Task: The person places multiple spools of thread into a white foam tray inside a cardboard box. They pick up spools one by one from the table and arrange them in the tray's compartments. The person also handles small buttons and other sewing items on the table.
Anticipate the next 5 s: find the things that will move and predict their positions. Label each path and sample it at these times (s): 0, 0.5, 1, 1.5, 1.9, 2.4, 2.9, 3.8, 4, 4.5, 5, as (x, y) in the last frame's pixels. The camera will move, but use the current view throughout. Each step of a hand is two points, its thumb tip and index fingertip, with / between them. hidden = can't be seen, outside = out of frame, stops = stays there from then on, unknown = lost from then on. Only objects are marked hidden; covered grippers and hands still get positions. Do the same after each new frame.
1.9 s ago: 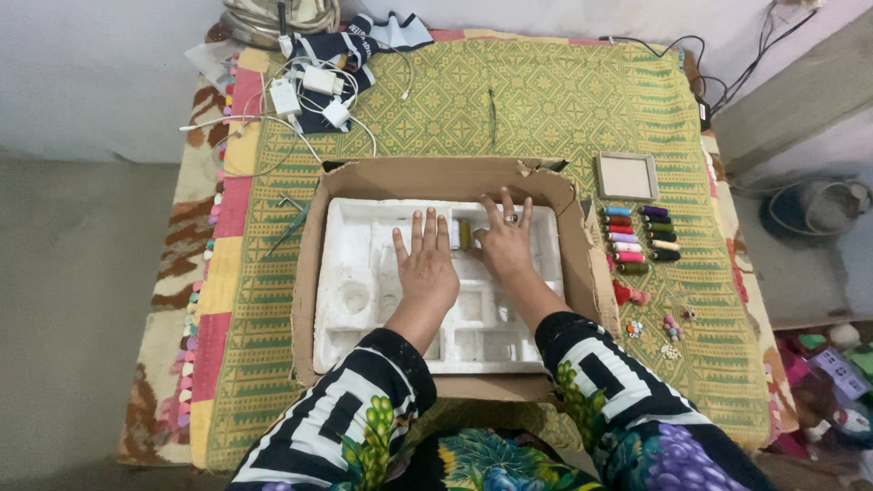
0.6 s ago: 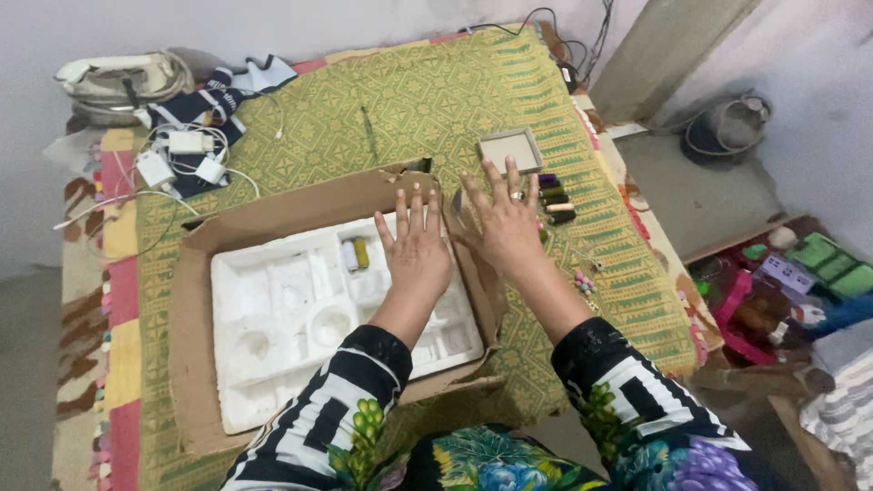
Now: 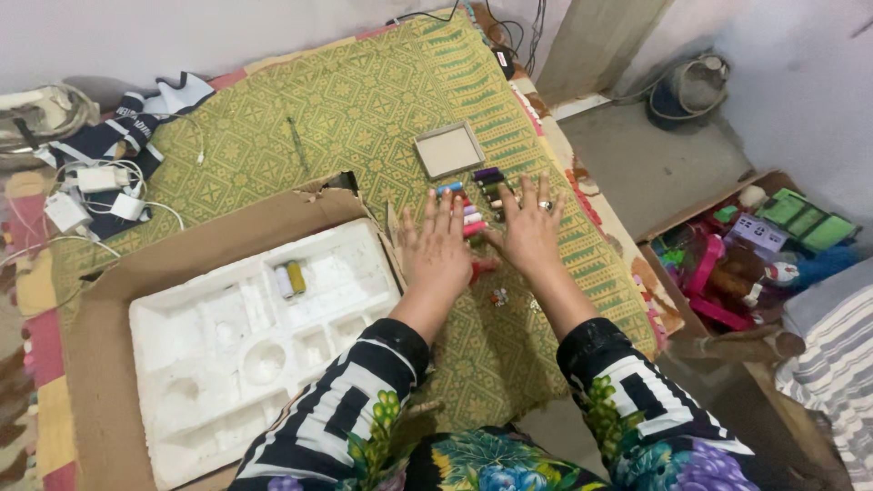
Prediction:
dark green thread spool: (479, 239) (479, 239) (488, 235) (480, 211) (424, 201) (322, 251) (316, 285) (338, 273) (317, 283) (314, 281) (311, 274)
left hand: (466, 243)/(456, 193) (477, 243)/(464, 196) (477, 238)/(464, 193) (461, 234)/(450, 189) (393, 251)/(378, 204) (290, 295)/(272, 250) (269, 318)/(252, 272) (262, 321)/(247, 275) (265, 321)/(246, 274) (265, 322)/(248, 277) (272, 317)/(251, 273)
right hand: (483, 234)/(503, 185) (480, 251)/(504, 232) (477, 246)/(506, 229) (463, 233)/(489, 191) (415, 228)/(427, 178) (318, 277)/(302, 228) (320, 305)/(301, 267) (346, 297)/(352, 271) (337, 301)/(330, 281) (328, 297)/(324, 283) (320, 297)/(315, 268)

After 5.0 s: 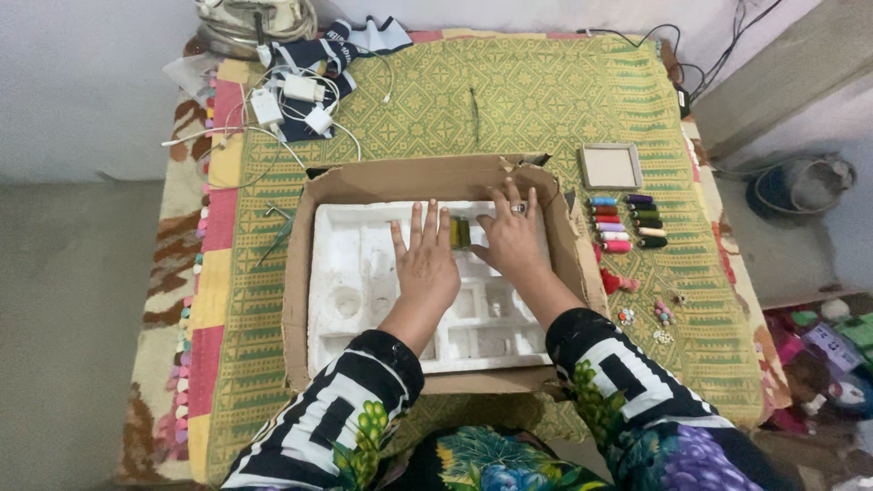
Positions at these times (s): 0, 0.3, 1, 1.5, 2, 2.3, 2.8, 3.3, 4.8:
pink thread spool: (617, 245) (617, 245) (617, 245) (617, 245) (617, 245) (614, 242) (629, 243) (646, 222) (483, 238)
left hand: (445, 254)/(441, 208) (469, 244)/(464, 198) (601, 241)/(606, 189) (670, 281)/(650, 208) (651, 261)/(654, 208) (650, 259)/(652, 207) (649, 257)/(651, 207) (637, 254)/(647, 205) (464, 266)/(457, 216)
right hand: (476, 252)/(481, 224) (484, 258)/(487, 198) (627, 225)/(663, 177) (653, 249)/(688, 216) (618, 250)/(652, 242) (614, 244)/(651, 240) (626, 253)/(659, 235) (638, 238)/(678, 206) (492, 252)/(491, 229)

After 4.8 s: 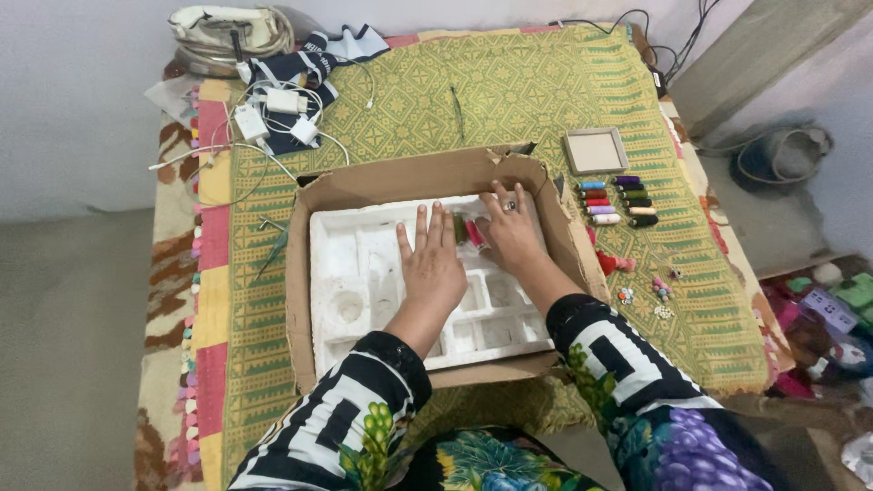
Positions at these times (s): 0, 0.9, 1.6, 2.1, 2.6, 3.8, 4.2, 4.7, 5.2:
white thread spool: (606, 220) (606, 220) (606, 220) (606, 220) (606, 220) (609, 222) (618, 218) (619, 201) (523, 215)
left hand: (456, 261)/(445, 212) (455, 262)/(442, 212) (520, 238)/(511, 185) (602, 234)/(599, 182) (628, 228)/(628, 179) (626, 232)/(624, 183) (626, 227)/(626, 182) (592, 230)/(598, 183) (504, 242)/(502, 194)
right hand: (483, 245)/(480, 223) (479, 244)/(489, 224) (526, 239)/(541, 177) (622, 219)/(661, 167) (619, 228)/(654, 200) (601, 227)/(633, 219) (612, 228)/(640, 211) (608, 218)/(641, 188) (522, 231)/(532, 183)

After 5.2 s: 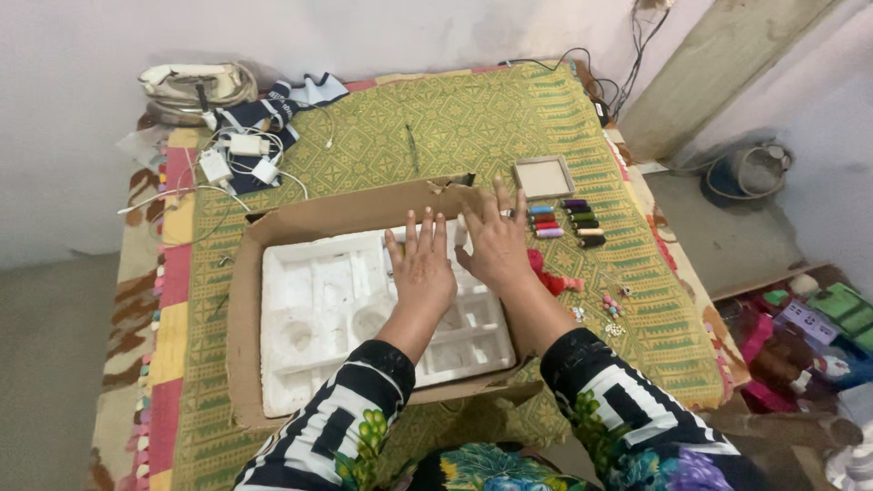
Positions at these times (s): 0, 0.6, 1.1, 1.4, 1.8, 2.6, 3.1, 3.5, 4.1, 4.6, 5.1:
white thread spool: (461, 233) (435, 254) (435, 255) (451, 253) (446, 253) (436, 252) stops
left hand: (445, 260)/(438, 215) (399, 270)/(394, 228) (399, 272)/(395, 229) (400, 271)/(396, 229) (401, 272)/(393, 229) (397, 273)/(390, 231) (408, 268)/(397, 224) (456, 254)/(443, 206) (545, 240)/(540, 194) (576, 236)/(564, 194) (575, 235)/(564, 192)
right hand: (460, 248)/(464, 203) (444, 272)/(434, 240) (443, 272)/(432, 242) (458, 273)/(452, 249) (448, 254)/(456, 252) (441, 265)/(447, 262) (438, 257)/(444, 238) (462, 236)/(470, 185) (566, 224)/(590, 183) (558, 239)/(583, 221) (548, 234)/(577, 226)

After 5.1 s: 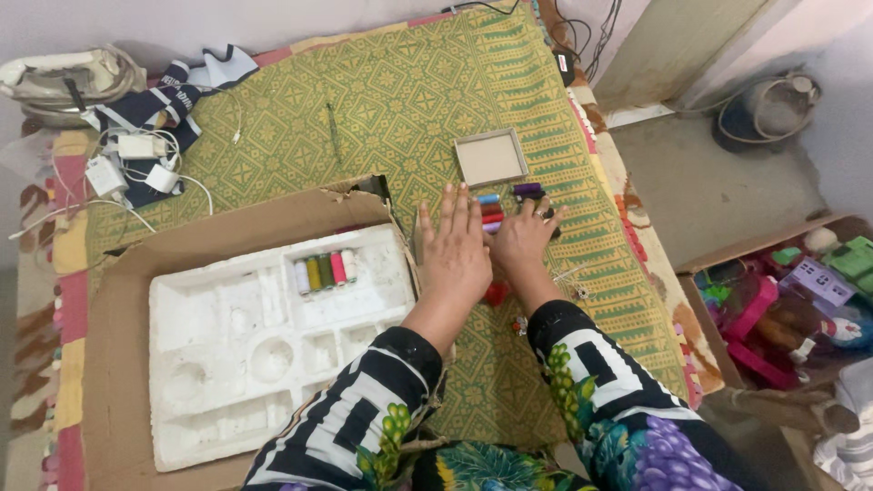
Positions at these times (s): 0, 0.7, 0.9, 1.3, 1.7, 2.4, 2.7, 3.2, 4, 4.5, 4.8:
lavender thread spool: (492, 226) (499, 224) (493, 217) (430, 212) (355, 257) (362, 268) stops
left hand: (487, 249)/(471, 198) (476, 247)/(467, 199) (468, 252)/(459, 203) (396, 276)/(382, 226) (319, 293)/(300, 246) (287, 304)/(273, 259) (296, 304)/(278, 259) (289, 302)/(275, 257) (325, 288)/(301, 239) (399, 270)/(382, 217) (443, 265)/(429, 211)
right hand: (479, 235)/(516, 222) (484, 235)/(514, 213) (480, 235)/(510, 209) (415, 241)/(438, 202) (349, 284)/(340, 232) (367, 294)/(355, 259) (368, 289)/(357, 257) (367, 273)/(375, 270) (339, 281)/(329, 227) (425, 237)/(440, 182) (481, 228)/(512, 180)

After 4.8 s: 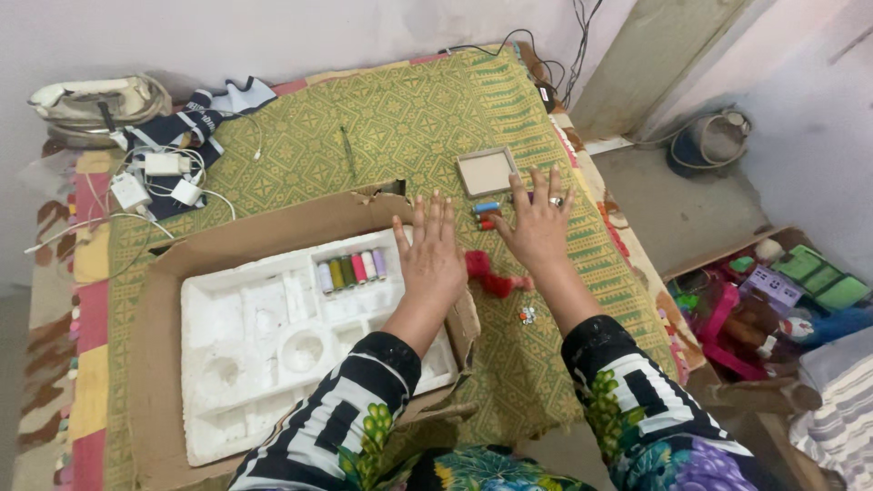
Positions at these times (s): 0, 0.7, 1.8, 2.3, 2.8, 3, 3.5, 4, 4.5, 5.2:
red thread spool: (487, 225) (487, 225) (493, 226) (466, 208) (385, 247) (380, 264) (385, 272) (397, 264) (383, 271) (372, 266)
left hand: (460, 251)/(447, 201) (490, 246)/(476, 205) (483, 246)/(473, 199) (436, 260)/(422, 212) (356, 284)/(336, 240) (335, 279)/(314, 245) (329, 301)/(307, 261) (330, 301)/(310, 261) (331, 299)/(310, 258) (334, 287)/(317, 249)
right hand: (490, 219)/(516, 175) (487, 231)/(517, 215) (480, 236)/(508, 215) (455, 227)/(475, 194) (385, 266)/(384, 226) (386, 286)/(380, 248) (390, 284)/(382, 254) (400, 278)/(406, 269) (386, 271)/(390, 258) (370, 266)/(381, 255)

